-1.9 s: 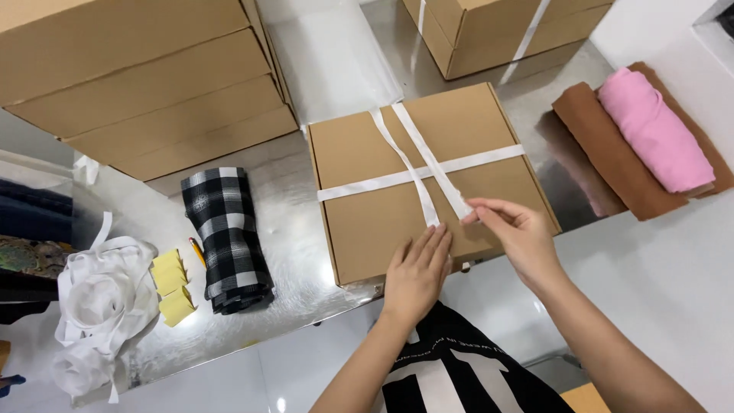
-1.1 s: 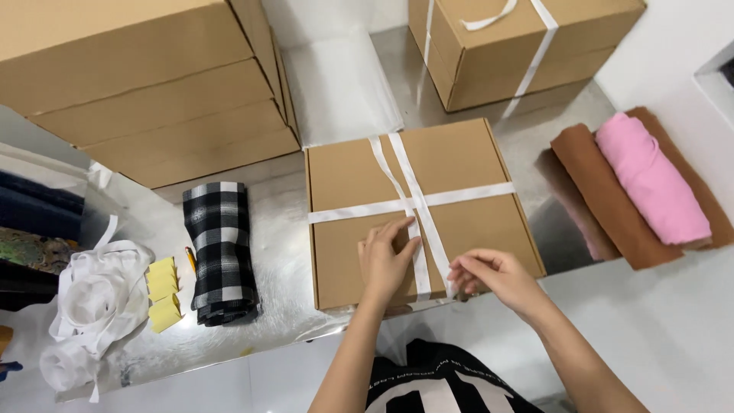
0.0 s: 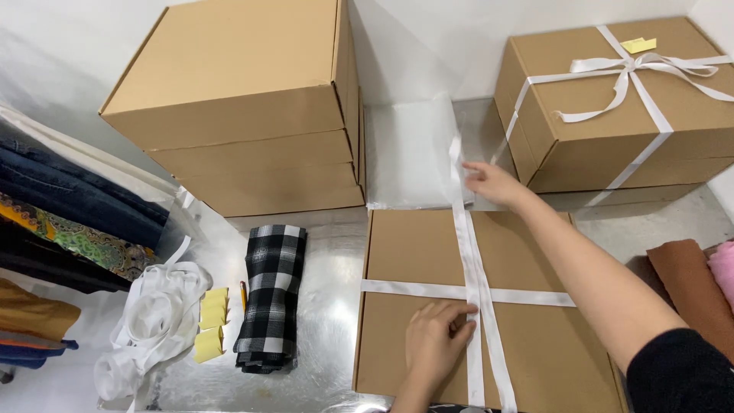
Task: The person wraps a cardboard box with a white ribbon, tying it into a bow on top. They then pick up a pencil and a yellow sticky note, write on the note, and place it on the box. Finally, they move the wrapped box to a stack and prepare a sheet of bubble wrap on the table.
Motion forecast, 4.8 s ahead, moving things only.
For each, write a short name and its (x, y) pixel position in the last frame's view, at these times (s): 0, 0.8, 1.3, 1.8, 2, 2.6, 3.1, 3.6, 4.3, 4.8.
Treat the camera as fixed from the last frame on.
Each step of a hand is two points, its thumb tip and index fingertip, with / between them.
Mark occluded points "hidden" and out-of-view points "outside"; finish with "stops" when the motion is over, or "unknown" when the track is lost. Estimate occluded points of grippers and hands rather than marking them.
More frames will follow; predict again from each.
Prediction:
white ribbon: (476, 293) (473, 292) (473, 292) (477, 292) (477, 289) (492, 291) (487, 292) (485, 290) (482, 294) (492, 298)
left hand: (471, 324)/(474, 313) (463, 311)/(467, 303) (465, 313)/(463, 306) (467, 312)/(458, 311) (467, 309)/(458, 308) (476, 306)/(469, 304) (474, 310)/(470, 310) (477, 310)/(468, 301) (476, 314)/(476, 310) (494, 295)/(494, 304)
right hand: (466, 182)/(462, 164) (469, 213)/(464, 211) (469, 207)/(467, 209) (484, 208)/(481, 203) (498, 232)/(493, 220) (500, 301)/(491, 307) (498, 312)/(488, 319) (491, 322)/(485, 322) (492, 333)/(491, 337) (489, 352)/(482, 349)

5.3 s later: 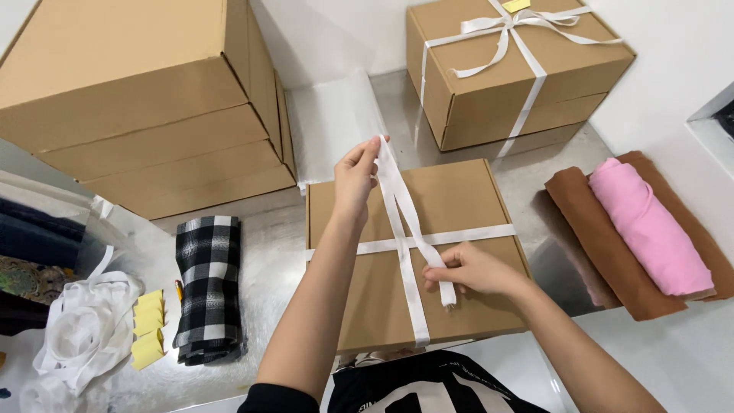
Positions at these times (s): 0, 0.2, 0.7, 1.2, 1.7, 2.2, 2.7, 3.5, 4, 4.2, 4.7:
white ribbon: (407, 239) (406, 239) (402, 238) (405, 234) (409, 229) (414, 230) (412, 237) (418, 236) (423, 223) (428, 221) (417, 222)
left hand: (381, 139)/(387, 137) (380, 139)/(380, 133) (389, 212)/(385, 207) (401, 251)/(403, 235) (414, 253)/(413, 250) (418, 229)/(416, 227) (481, 239)/(457, 272) (436, 364)/(430, 295) (451, 317)/(436, 269) (446, 279)/(441, 255) (446, 263)/(446, 242)
right hand: (422, 281)/(428, 290) (422, 242)/(424, 243) (407, 201)/(408, 194) (406, 216)/(407, 211) (416, 227)/(413, 201) (429, 237)/(424, 236) (500, 193)/(454, 207) (469, 275)/(460, 283) (481, 257)/(474, 265) (473, 296)/(470, 303) (442, 173)/(437, 174)

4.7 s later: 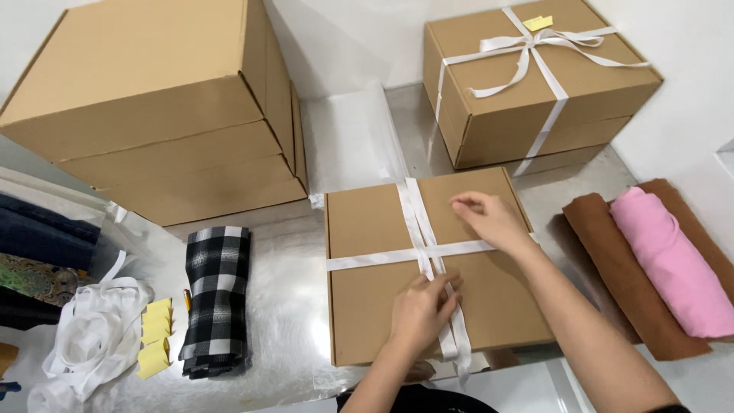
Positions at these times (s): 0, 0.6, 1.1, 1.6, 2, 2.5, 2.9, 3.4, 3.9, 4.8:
white ribbon: (427, 252) (427, 252) (432, 252) (432, 254) (436, 260) (432, 260) (440, 260) (438, 264) (438, 263) (433, 259)
left hand: (456, 298)/(456, 275) (455, 301)/(466, 295) (462, 315)/(458, 308) (438, 282)/(418, 266) (454, 290)/(449, 294) (396, 273)/(399, 268) (428, 284)/(422, 274) (420, 287)/(424, 278) (416, 295)/(419, 290) (415, 249)/(407, 240)
right hand: (455, 205)/(450, 204) (417, 167)/(410, 179) (414, 182)/(409, 181) (455, 202)/(449, 199) (428, 226)/(419, 211) (436, 249)/(419, 253) (465, 299)/(441, 293) (451, 318)/(422, 314) (459, 322)/(431, 320) (447, 300)/(425, 290)

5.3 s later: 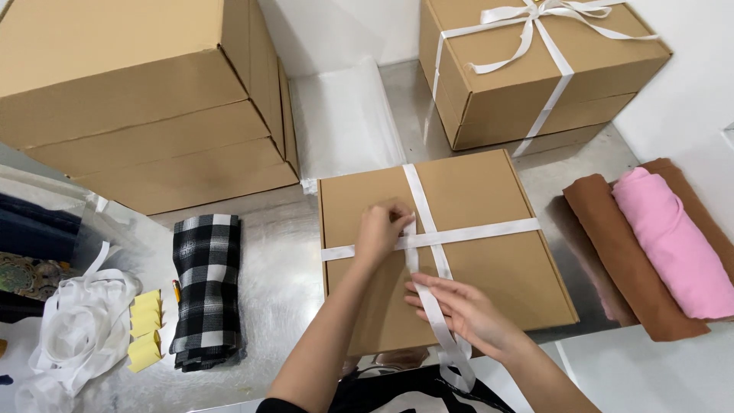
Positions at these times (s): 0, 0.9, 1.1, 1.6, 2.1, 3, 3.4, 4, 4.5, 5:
white ribbon: (422, 240) (421, 244) (421, 247) (422, 243) (422, 242) (423, 239) (425, 239) (427, 249) (430, 259) (431, 259)
flat brown cardboard box: (436, 249) (436, 249) (436, 249) (436, 249) (436, 249) (436, 249) (436, 249) (431, 259) (439, 267) (438, 264)
left hand: (410, 218)/(406, 224) (409, 185)/(406, 183) (412, 177)/(407, 176) (446, 273)/(427, 267) (455, 273)/(434, 266) (434, 254)/(443, 273) (438, 259)/(446, 278) (420, 258)/(420, 273) (413, 262)/(422, 252) (412, 270)/(428, 261)
right hand: (432, 289)/(412, 278) (414, 173)/(415, 162) (406, 197)/(409, 197) (402, 197)/(405, 198) (401, 193)/(404, 192) (404, 181)/(407, 182) (406, 180)/(408, 180) (474, 208)/(471, 220) (462, 238)/(464, 255) (503, 229)/(499, 233)

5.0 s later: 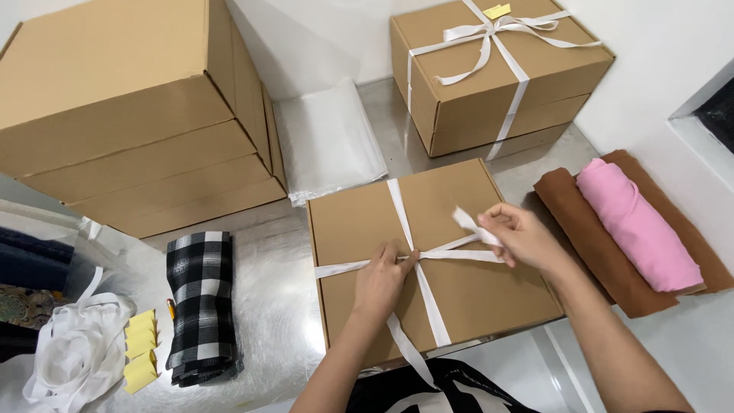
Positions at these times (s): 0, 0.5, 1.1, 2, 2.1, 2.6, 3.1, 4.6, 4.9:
white ribbon: (417, 256) (419, 255) (416, 257) (406, 271) (405, 270) (410, 286) (412, 281) (417, 289) (422, 291)
flat brown cardboard box: (424, 259) (425, 261) (423, 262) (420, 283) (421, 282) (424, 290) (424, 300) stops
left hand: (401, 268)/(415, 259) (404, 267)/(417, 260) (394, 269)/(392, 250) (391, 246)/(392, 256) (395, 238)/(398, 247) (414, 272)/(414, 274) (417, 274)/(419, 265) (420, 286)/(422, 277) (426, 292)/(429, 283)
right hand: (480, 220)/(478, 226) (485, 251)/(485, 249) (472, 272)/(468, 272) (444, 256)/(436, 265) (437, 253)/(427, 262) (424, 277)/(425, 289) (416, 273)/(406, 275) (434, 290)/(429, 300) (433, 280)/(424, 274)

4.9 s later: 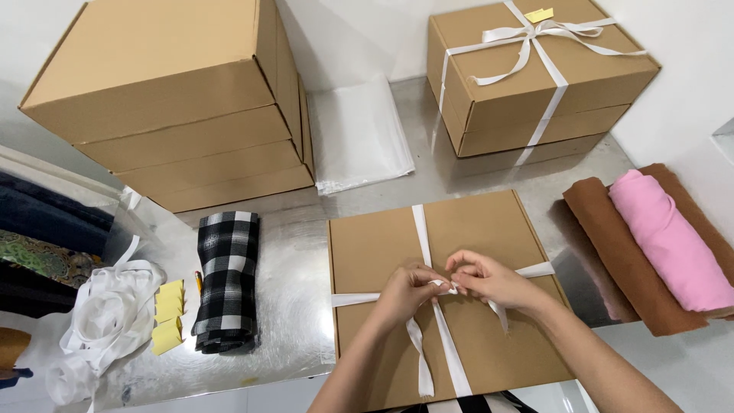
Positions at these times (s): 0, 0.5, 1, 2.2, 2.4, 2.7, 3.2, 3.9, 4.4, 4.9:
left hand: (445, 287)/(448, 279) (437, 293)/(448, 282) (433, 291)/(445, 280) (477, 326)/(473, 325) (483, 300)/(479, 284) (434, 284)/(433, 278) (444, 280)/(443, 270) (434, 312)/(439, 314) (429, 310)/(420, 315) (440, 277)/(443, 273)
right hand: (452, 277)/(444, 270) (453, 279)/(438, 284) (450, 280)/(451, 298) (432, 246)/(432, 258) (425, 246)/(417, 245) (465, 277)/(466, 260) (471, 308)/(470, 285) (463, 251)/(459, 254) (443, 320)/(458, 308) (456, 240)/(453, 232)

